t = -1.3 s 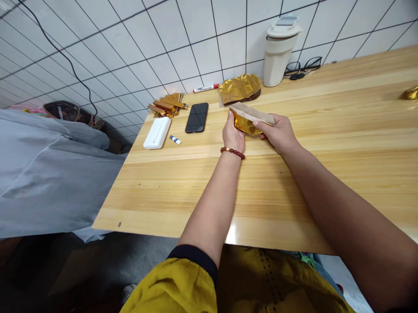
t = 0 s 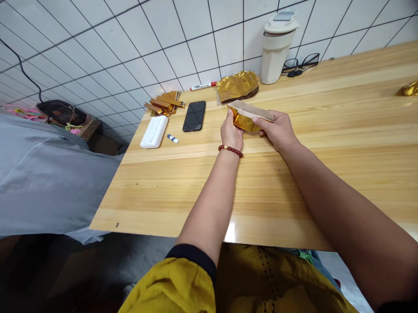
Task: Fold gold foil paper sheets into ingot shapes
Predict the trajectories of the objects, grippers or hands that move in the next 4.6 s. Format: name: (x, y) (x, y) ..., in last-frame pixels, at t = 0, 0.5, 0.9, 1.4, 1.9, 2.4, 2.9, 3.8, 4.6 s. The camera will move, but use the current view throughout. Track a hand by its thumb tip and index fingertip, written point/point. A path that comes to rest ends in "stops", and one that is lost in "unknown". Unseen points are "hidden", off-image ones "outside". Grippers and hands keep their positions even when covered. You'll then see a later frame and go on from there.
gold foil paper sheet: (249, 117) (249, 116) (250, 116) (252, 113) (254, 111) (256, 108) (254, 109) (250, 114) (232, 123)
left hand: (227, 109)/(235, 104) (229, 108)/(237, 105) (228, 108)/(237, 105) (227, 105)/(239, 106) (236, 103)/(246, 107) (248, 107)/(250, 111) (262, 113)/(254, 118) (240, 106)/(239, 107) (221, 109)/(226, 110)
right hand: (251, 120)/(259, 125) (250, 118)/(257, 122) (250, 118)/(258, 122) (254, 113)/(259, 115) (259, 108)/(260, 110) (261, 106)/(261, 113) (262, 106)/(261, 119) (259, 108)/(257, 117) (244, 128)/(239, 132)

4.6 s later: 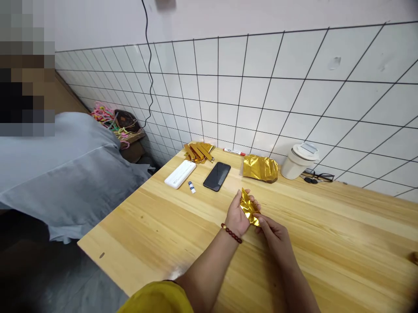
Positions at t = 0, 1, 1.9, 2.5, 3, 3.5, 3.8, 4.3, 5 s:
gold foil paper sheet: (250, 208) (267, 208) (270, 208) (274, 213) (271, 212) (272, 209) (276, 212) (277, 217) (278, 218)
left hand: (245, 192)/(248, 192) (258, 197)/(256, 195) (257, 198)/(255, 193) (264, 208)/(263, 198) (263, 201)/(261, 194) (260, 198)/(261, 193) (266, 202)/(267, 197) (274, 210)/(272, 203) (277, 213)/(274, 205)
right hand: (259, 220)/(253, 216) (283, 214)/(285, 213) (278, 213)/(285, 205) (287, 216)/(293, 209) (283, 210)/(278, 204) (286, 211)/(277, 205) (286, 211)/(280, 205) (288, 211)/(280, 209) (294, 212)/(285, 207)

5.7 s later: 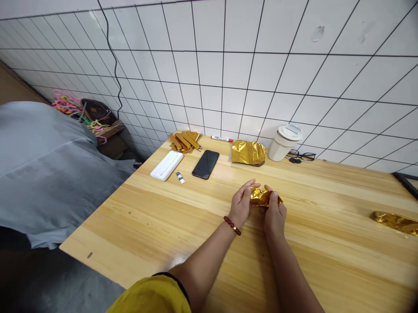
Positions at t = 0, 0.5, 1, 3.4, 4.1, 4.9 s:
gold foil paper sheet: (263, 197) (258, 195) (257, 194) (416, 244) stops
gold foil paper sheet: hidden hidden hidden hidden (250, 151) (239, 155)
left hand: (250, 185)/(254, 180) (242, 182)/(249, 179) (246, 183)/(252, 183) (260, 192)/(254, 184) (249, 168)/(253, 158) (230, 152)/(233, 152)
right hand: (275, 191)/(264, 187) (270, 192)/(262, 187) (272, 192)/(263, 187) (356, 210)/(344, 214) (269, 184)/(263, 186) (263, 185)/(257, 187)

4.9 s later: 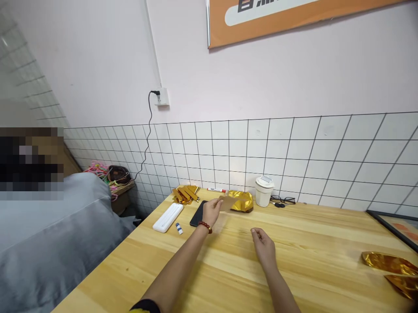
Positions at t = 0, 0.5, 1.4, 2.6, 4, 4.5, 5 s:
gold foil paper sheet: (230, 203) (237, 221) outside (241, 280) (249, 273) (250, 271) (246, 270)
left hand: (222, 200)/(225, 200) (228, 216)/(227, 214) (235, 296)/(243, 289) outside/(242, 283) unknown

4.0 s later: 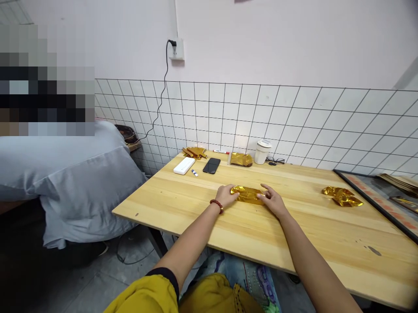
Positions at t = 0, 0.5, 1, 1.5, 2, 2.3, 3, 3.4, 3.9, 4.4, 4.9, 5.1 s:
right hand: (257, 195)/(259, 186) (257, 196)/(256, 188) (254, 198)/(252, 194) (246, 202)/(249, 192) (259, 196)/(267, 188) (245, 202)/(246, 191) (263, 193)/(267, 185) (257, 199)/(258, 187) (257, 197)/(258, 189) (258, 198)/(256, 193) (262, 200)/(258, 199) (263, 200)/(258, 201)

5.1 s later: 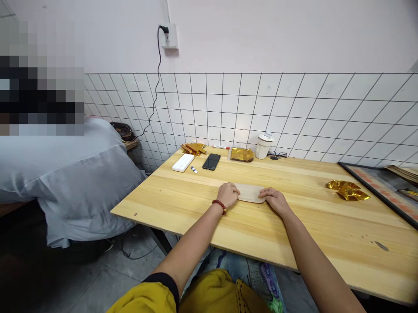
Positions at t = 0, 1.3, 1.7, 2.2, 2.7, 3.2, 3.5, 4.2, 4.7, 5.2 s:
gold foil paper sheet: (250, 193) (250, 190) (249, 190) (248, 189) (246, 188) (245, 189) (245, 187) (253, 182) (254, 188) (253, 187)
left hand: (235, 194)/(240, 195) (242, 195)/(240, 187) (243, 184)/(238, 185) (239, 180)/(238, 181) (237, 179)/(237, 180) (239, 181)/(243, 182) (234, 178)/(240, 179) (237, 176)/(242, 180) (248, 187)/(247, 184) (245, 184)/(246, 185)
right hand: (265, 196)/(259, 198) (259, 194)/(262, 185) (257, 193)/(259, 192) (252, 194)/(250, 194) (250, 197)/(248, 195) (252, 196)/(248, 191) (253, 193)/(251, 194) (269, 182)/(270, 183) (262, 187)/(261, 189) (266, 183)/(263, 189)

